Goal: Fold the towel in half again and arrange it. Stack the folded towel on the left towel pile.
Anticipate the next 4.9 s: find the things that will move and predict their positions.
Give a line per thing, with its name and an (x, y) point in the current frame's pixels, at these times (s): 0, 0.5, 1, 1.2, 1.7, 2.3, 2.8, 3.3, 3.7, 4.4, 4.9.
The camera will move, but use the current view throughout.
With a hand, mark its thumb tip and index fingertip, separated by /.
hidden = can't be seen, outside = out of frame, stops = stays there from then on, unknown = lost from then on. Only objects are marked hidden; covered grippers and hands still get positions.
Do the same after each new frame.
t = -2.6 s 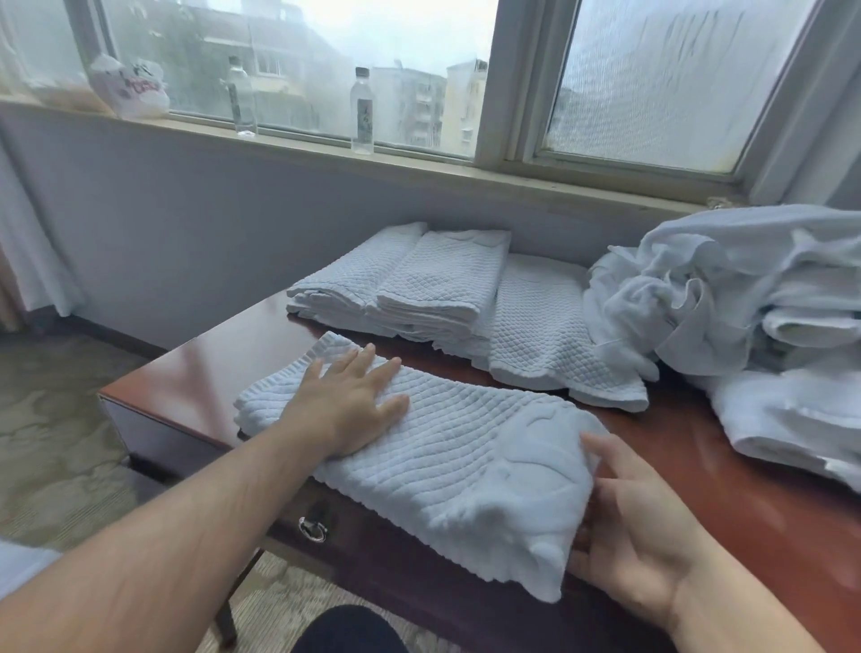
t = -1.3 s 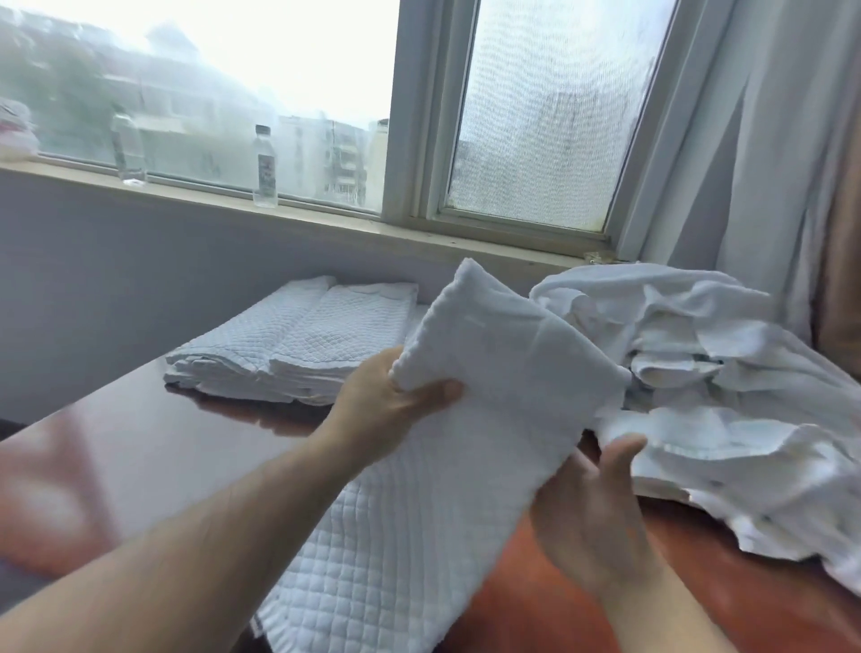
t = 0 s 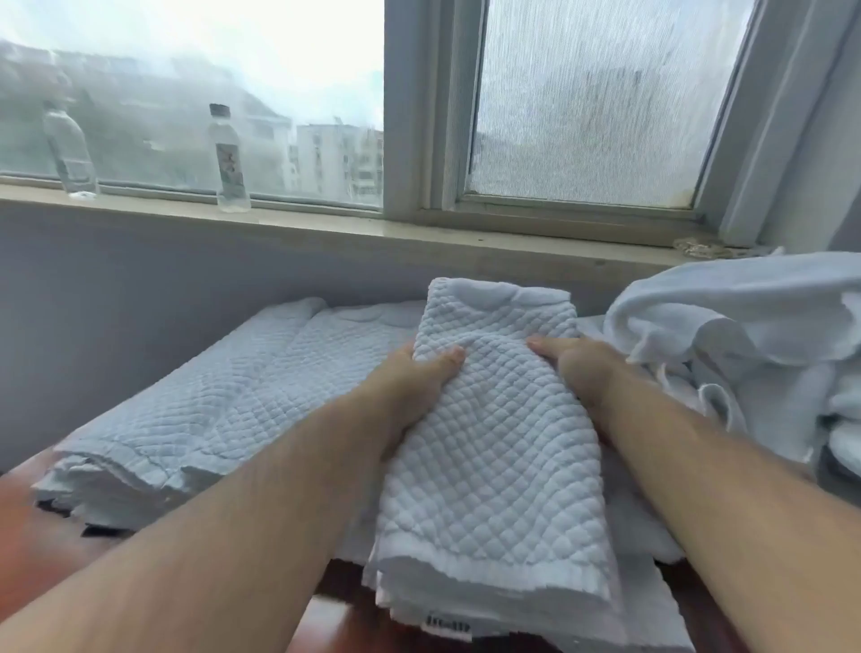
left hand: (466, 343)/(458, 358) (463, 378)/(422, 361) (505, 480)/(474, 409) (497, 487)/(480, 419) (503, 527)/(475, 461) outside (700, 560)/(693, 501) (672, 519)/(647, 445) (816, 598)/(834, 562) (795, 554)/(776, 489) (849, 524)/(847, 494)
right hand: (523, 346)/(521, 341) (534, 347)/(522, 371) (600, 456)/(586, 432) (571, 451)/(553, 424) (609, 511)/(569, 520) outside outside outside outside outside outside

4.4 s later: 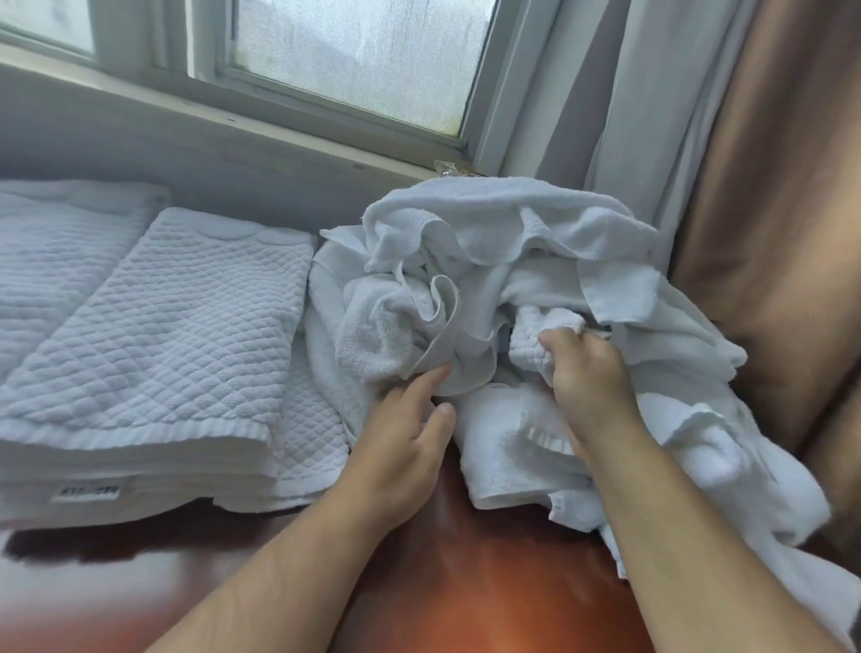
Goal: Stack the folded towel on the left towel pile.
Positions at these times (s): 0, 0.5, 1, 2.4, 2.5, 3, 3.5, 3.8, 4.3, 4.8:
white quilted towel: (545, 339) (512, 464) (464, 411) (472, 364) (468, 419) (471, 438) (455, 424) (476, 440) outside (418, 571)
left hand: (447, 399)/(449, 356) (459, 363)/(477, 348) (437, 403)/(457, 349) (444, 376)/(440, 319) (438, 388)/(453, 333) (467, 416)/(468, 368) (500, 439)/(497, 412) (574, 442)/(555, 348) outside/(326, 425) (433, 592)/(408, 415)
right hand: (542, 334)/(552, 362) (537, 490)/(510, 493) (533, 314)/(515, 338) (557, 270)/(522, 299) (524, 336)/(494, 369) (460, 298)/(483, 291) (561, 337)/(497, 349) (841, 228)/(616, 333) outside (500, 489)/(513, 516)

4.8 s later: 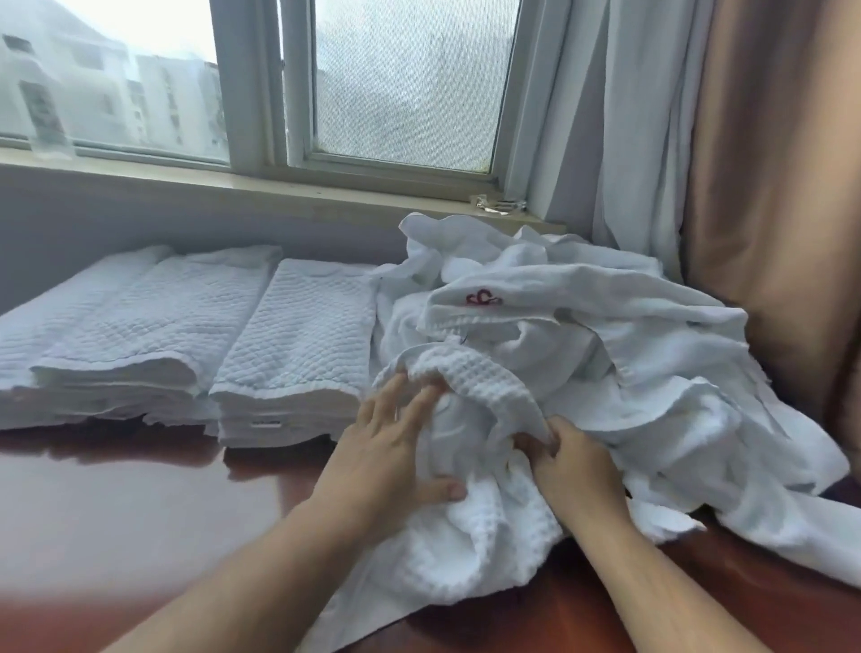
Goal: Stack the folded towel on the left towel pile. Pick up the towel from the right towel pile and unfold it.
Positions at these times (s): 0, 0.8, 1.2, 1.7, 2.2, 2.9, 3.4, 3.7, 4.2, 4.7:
white quilted towel: (464, 491) (463, 483) (433, 544) (542, 545) (491, 530) (395, 540) (316, 587) (329, 462) (310, 542) (219, 585)
left hand: (468, 487)/(444, 372) (431, 434)/(386, 349) (345, 452)/(372, 424) (404, 472)/(416, 469) (401, 479)/(399, 497) (342, 461)/(265, 493) (213, 544)/(208, 577) (72, 384)/(181, 389) (148, 536)/(161, 504) outside
right hand: (522, 434)/(533, 454) (510, 416)/(496, 441) (442, 481)/(442, 451) (564, 514)/(510, 486) (611, 365)/(611, 360) (385, 531)/(381, 509) (323, 591)/(303, 565) (364, 444)/(396, 472) (267, 581)/(250, 521) (162, 499)/(205, 469)

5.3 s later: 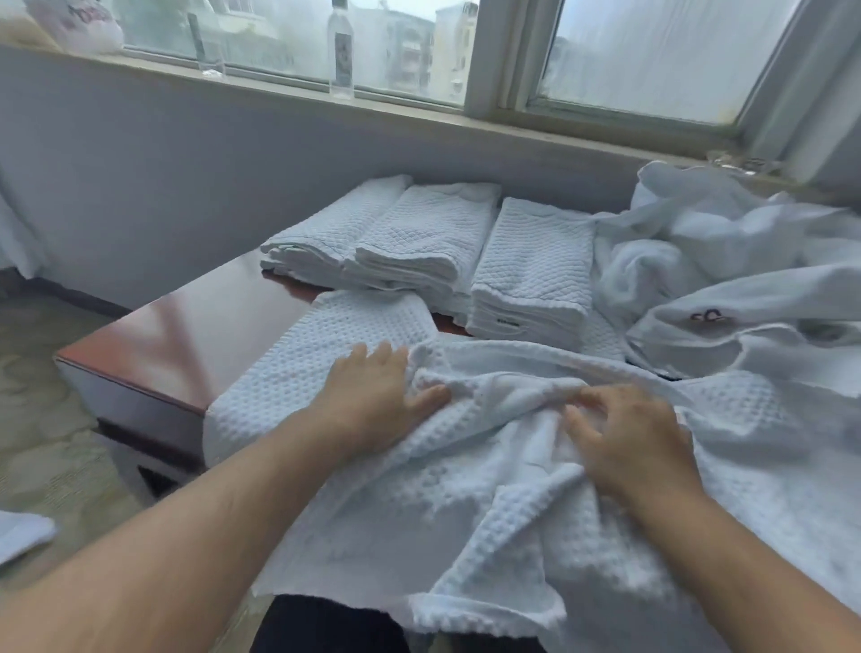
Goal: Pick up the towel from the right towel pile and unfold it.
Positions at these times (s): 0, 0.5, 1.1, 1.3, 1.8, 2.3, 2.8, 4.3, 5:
white quilted towel: (518, 471) (477, 466) (506, 485) (528, 492) (534, 491) (555, 475) (575, 472) (630, 512) (647, 534)
left hand: (452, 388)/(407, 353) (412, 388)/(377, 326) (535, 422)/(496, 363) (551, 426)/(545, 384) (619, 438)/(610, 397) (656, 402)/(618, 377) (647, 392)/(625, 371) (692, 440)/(670, 432) (730, 547)/(705, 529)
right hand: (566, 409)/(578, 399) (479, 413)/(541, 383) (625, 421)/(642, 395) (697, 434)/(719, 407) (779, 447)/(781, 471) (768, 395)/(765, 430) (811, 402)/(816, 438) outside outside

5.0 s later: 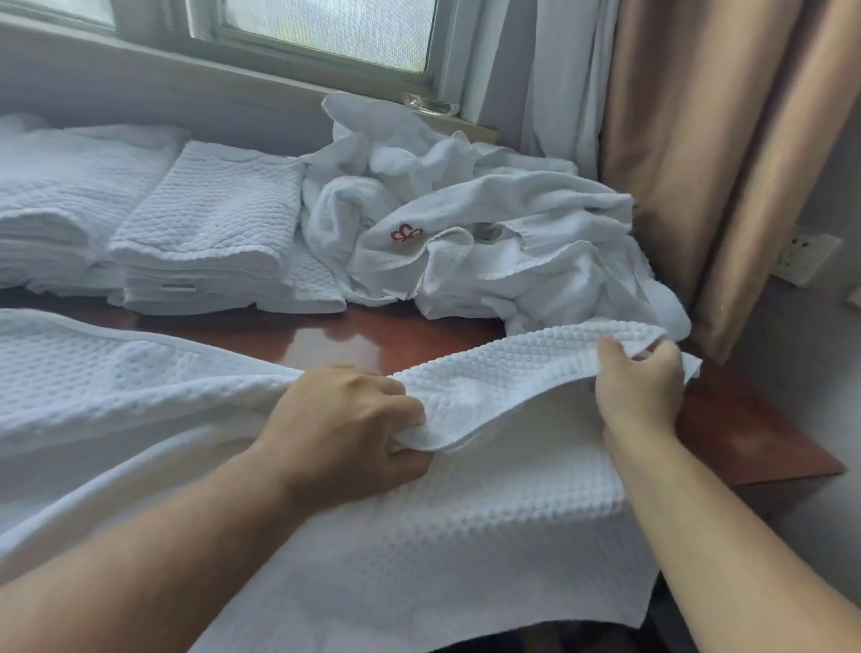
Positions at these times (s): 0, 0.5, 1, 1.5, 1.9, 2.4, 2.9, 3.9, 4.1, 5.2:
white quilted towel: (363, 471) (355, 482) (361, 478) (338, 469) (324, 461) (284, 459) (209, 456) (147, 481) (152, 482) (97, 503)
left hand: (414, 453)/(392, 446) (401, 452)/(362, 443) (398, 455)/(358, 441) (367, 450)/(338, 432) (341, 454)/(342, 425) (267, 419)/(273, 365) (177, 383)/(164, 325) outside outside outside
right hand: (613, 337)/(636, 329) (645, 407)/(628, 362) (497, 381)/(510, 379) (462, 400)/(485, 369) (429, 408)/(489, 365) (324, 438)/(346, 371) (91, 529)/(82, 453) outside outside/(3, 393) outside

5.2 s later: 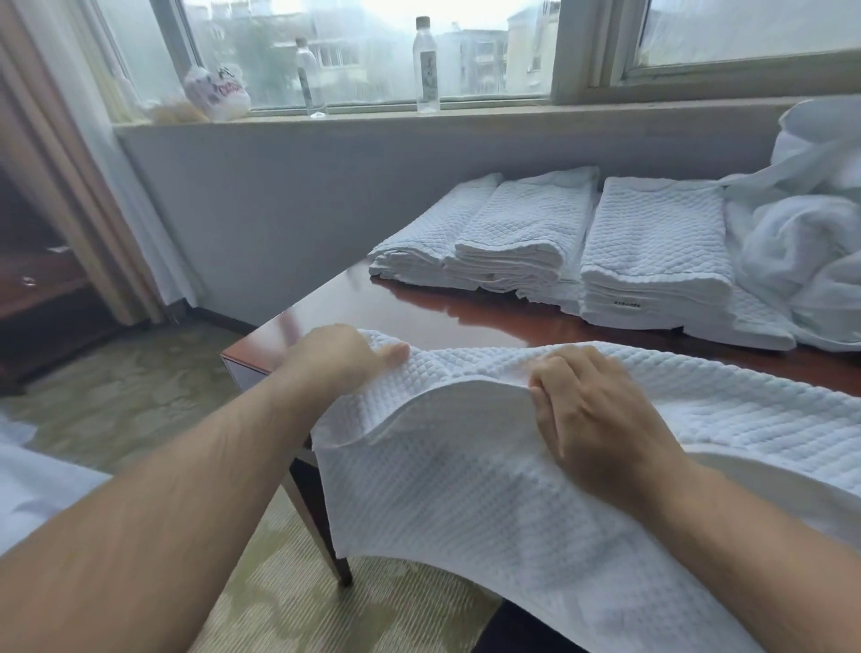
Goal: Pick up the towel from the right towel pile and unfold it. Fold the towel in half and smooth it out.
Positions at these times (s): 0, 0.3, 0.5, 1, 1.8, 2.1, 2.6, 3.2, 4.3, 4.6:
white quilted towel: (592, 464) (586, 460) (588, 458) (560, 431) (583, 454) (657, 490) (668, 496) (696, 514) (739, 510) (758, 498)
left hand: (403, 341)/(349, 368) (387, 324)/(373, 330) (401, 342)/(391, 352) (397, 319)/(389, 311) (537, 427)/(534, 365) (631, 446)/(640, 420) (801, 524)/(791, 441) outside outside/(811, 387) outside/(821, 366)
right hand: (541, 378)/(546, 394) (545, 395)/(549, 413) (494, 453)/(515, 423) (530, 392)/(521, 385) (615, 450)/(603, 391) (845, 504)/(826, 454) outside outside outside outside

